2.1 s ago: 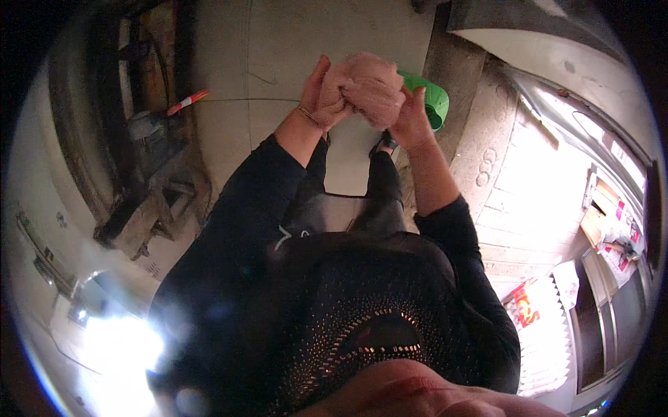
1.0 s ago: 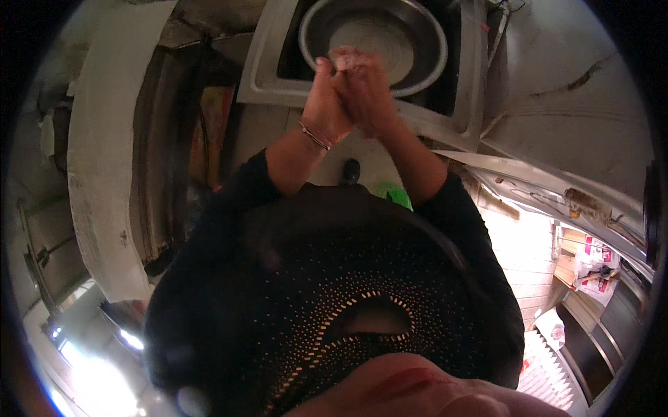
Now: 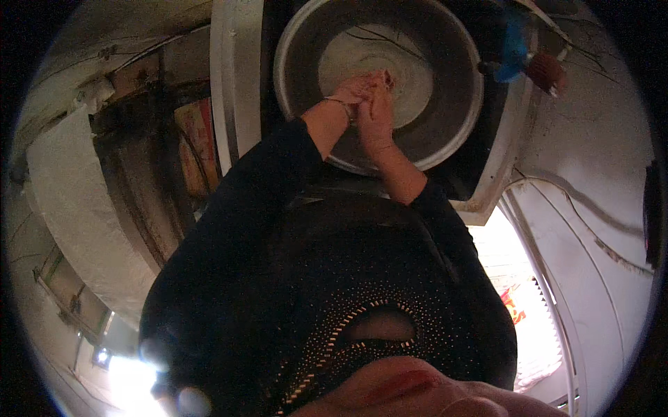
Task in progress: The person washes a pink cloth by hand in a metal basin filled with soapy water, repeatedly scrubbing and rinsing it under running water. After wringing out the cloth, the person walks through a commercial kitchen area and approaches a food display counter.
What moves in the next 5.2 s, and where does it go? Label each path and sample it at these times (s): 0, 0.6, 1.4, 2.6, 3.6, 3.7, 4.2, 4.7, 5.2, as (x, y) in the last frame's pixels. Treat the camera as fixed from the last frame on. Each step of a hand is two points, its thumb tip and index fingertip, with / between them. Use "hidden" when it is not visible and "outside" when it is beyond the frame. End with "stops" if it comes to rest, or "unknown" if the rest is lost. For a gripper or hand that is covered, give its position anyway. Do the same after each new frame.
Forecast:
pink cloth: (382, 80) (360, 74) (382, 82) (355, 92) (352, 95) (356, 89) (371, 67) (352, 83) (378, 83)
left hand: (369, 62)/(377, 60) (340, 64)/(349, 69) (371, 70)/(378, 69) (372, 79)/(374, 72) (356, 65)/(362, 73) (362, 70)/(368, 72) (338, 51)/(346, 54) (348, 50)/(364, 61) (372, 73)/(369, 69)
right hand: (358, 95)/(366, 80) (377, 88)/(383, 76) (397, 66)/(401, 60) (360, 85)/(360, 72) (340, 117)/(338, 104) (342, 108)/(341, 97) (402, 69)/(410, 59) (347, 89)/(349, 78) (379, 75)/(379, 68)

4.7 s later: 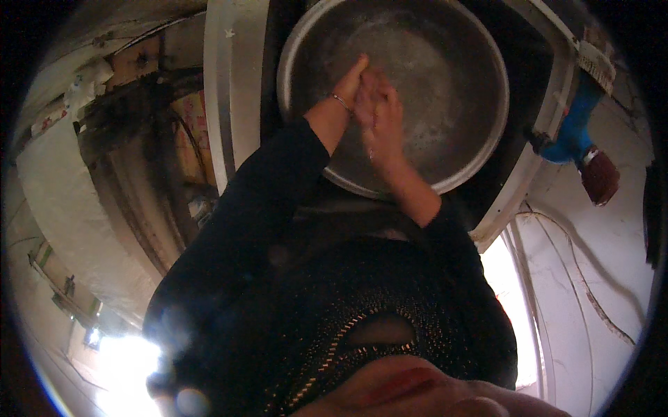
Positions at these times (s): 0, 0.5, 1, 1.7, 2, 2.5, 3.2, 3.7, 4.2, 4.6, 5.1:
pink cloth: (367, 96) (394, 95) (367, 79) (389, 106) (390, 79) (368, 106) (403, 90) (372, 89) (372, 104) (399, 92) (389, 92)
left hand: (366, 57)/(383, 69) (390, 84)/(386, 78) (345, 56)/(355, 61) (399, 98)/(399, 92) (353, 69)/(363, 72) (368, 75)/(381, 82) (374, 76)/(381, 74) (350, 72)/(363, 77) (390, 111)/(390, 99) (354, 76)/(365, 77) (348, 82)/(347, 83)
right hand: (362, 105)/(366, 91) (396, 86)/(397, 78) (390, 98)/(396, 83) (387, 88)/(396, 77) (415, 95)/(420, 87) (361, 131)/(370, 113) (424, 90)/(427, 85) (386, 101)/(393, 86) (376, 104)/(387, 87) (434, 102)/(438, 92) (402, 108)/(414, 90)

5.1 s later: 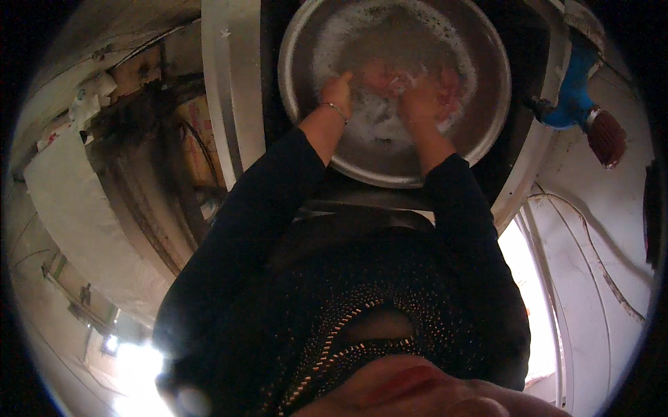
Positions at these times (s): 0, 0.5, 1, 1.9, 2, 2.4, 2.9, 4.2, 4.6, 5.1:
pink cloth: (391, 80) (383, 103) (406, 101) (373, 109) (371, 109) (414, 97) (376, 83) (426, 117) (408, 134) (433, 102)
left hand: (349, 73)/(348, 75) (383, 80)/(401, 89) (400, 85)/(406, 86) (377, 67)/(391, 69) (383, 69)/(394, 71) (408, 81)/(411, 81) (358, 66)/(372, 73) (413, 74)/(438, 89) (418, 74)/(429, 80) (425, 52)/(441, 61)
right hand: (406, 96)/(416, 77) (383, 137)/(378, 118) (414, 74)/(420, 66) (360, 144)/(366, 121) (363, 130)/(372, 108) (412, 77)/(415, 70) (400, 98)/(403, 90) (453, 98)/(444, 78) (414, 104)/(417, 86) (473, 81)/(456, 66)

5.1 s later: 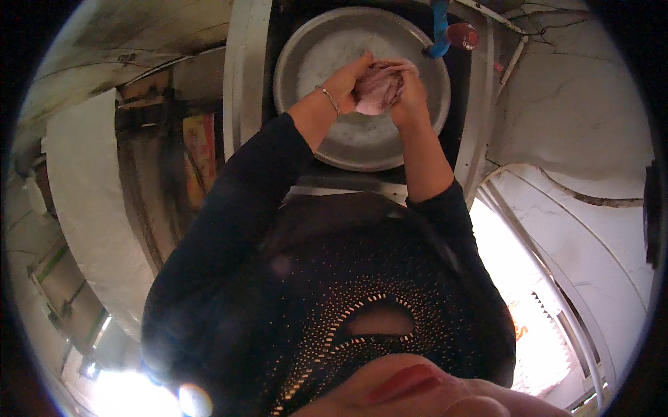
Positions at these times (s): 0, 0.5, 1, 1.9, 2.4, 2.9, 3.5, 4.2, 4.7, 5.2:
pink cloth: (378, 89) (375, 69) (387, 72) (386, 78) (392, 69) (392, 72) (397, 88) (376, 63) (382, 73) (393, 77)
left hand: (368, 56)/(383, 63) (366, 50)/(375, 50) (379, 51)/(389, 53) (386, 43)/(402, 51) (388, 46)/(405, 56) (386, 53)/(396, 60) (392, 66)/(401, 70) (346, 31)/(379, 41) (362, 48)/(388, 65) (386, 60)/(391, 66)
right hand: (400, 65)/(389, 60) (458, 49)/(467, 43) (455, 34)/(470, 23) (376, 61)/(385, 43) (386, 56)/(402, 37) (376, 64)/(388, 40) (407, 55)/(404, 54) (380, 88)/(382, 71) (393, 63)/(389, 55) (391, 59)/(392, 58)

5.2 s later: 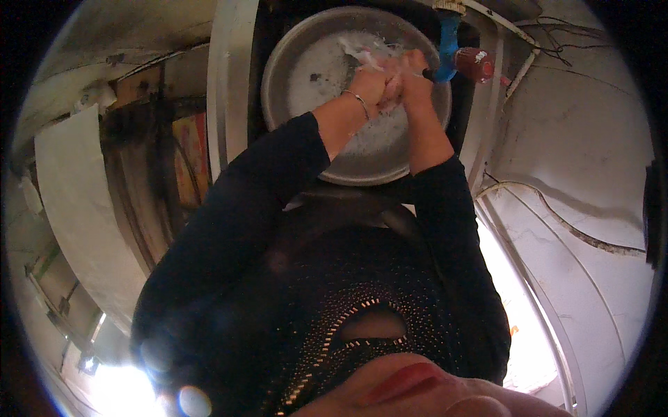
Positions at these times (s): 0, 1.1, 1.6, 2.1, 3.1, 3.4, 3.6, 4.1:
pink cloth: (391, 85) (362, 67) (356, 82) (361, 91) (374, 37) (348, 37) (353, 48) (370, 42)
left hand: (385, 67)/(390, 73) (388, 64)/(393, 65) (391, 83)/(394, 79) (375, 68)/(380, 70) (337, 25)/outside (326, 16)/outside (342, 16)/outside (327, 16)/(335, 1)
right hand: (390, 67)/(392, 65) (356, 70)/(367, 60) (362, 77)/(366, 68) (388, 79)/(379, 76) (355, 89)/(377, 53) (338, 81)/(339, 63) (347, 84)/(352, 57) (391, 77)/(389, 69)

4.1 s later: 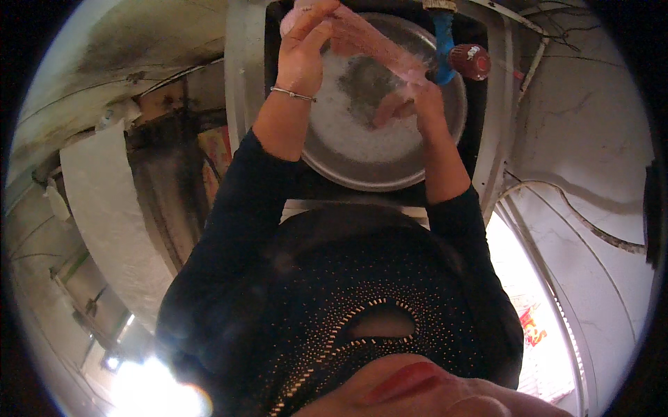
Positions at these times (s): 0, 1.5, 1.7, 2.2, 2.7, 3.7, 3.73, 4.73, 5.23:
pink cloth: (376, 48) (380, 86) (406, 80) (395, 100) (405, 75) (398, 68) (394, 68) (395, 80) (375, 90)
left hand: (328, 28)/(335, 13) (401, 76)/(399, 73) (399, 75)/(402, 80) (389, 67)/(400, 72) (392, 54)/(408, 56) (369, 40)/(380, 39) (369, 40)/(379, 39) (406, 85)/(407, 84) (384, 63)/(397, 68)
right hand: (403, 81)/(400, 73) (380, 78)/(386, 69) (394, 69)/(401, 66) (412, 65)/(409, 62) (397, 86)/(403, 74) (412, 102)/(412, 92) (415, 102)/(415, 92) (385, 86)/(390, 72) (372, 95)/(376, 83)

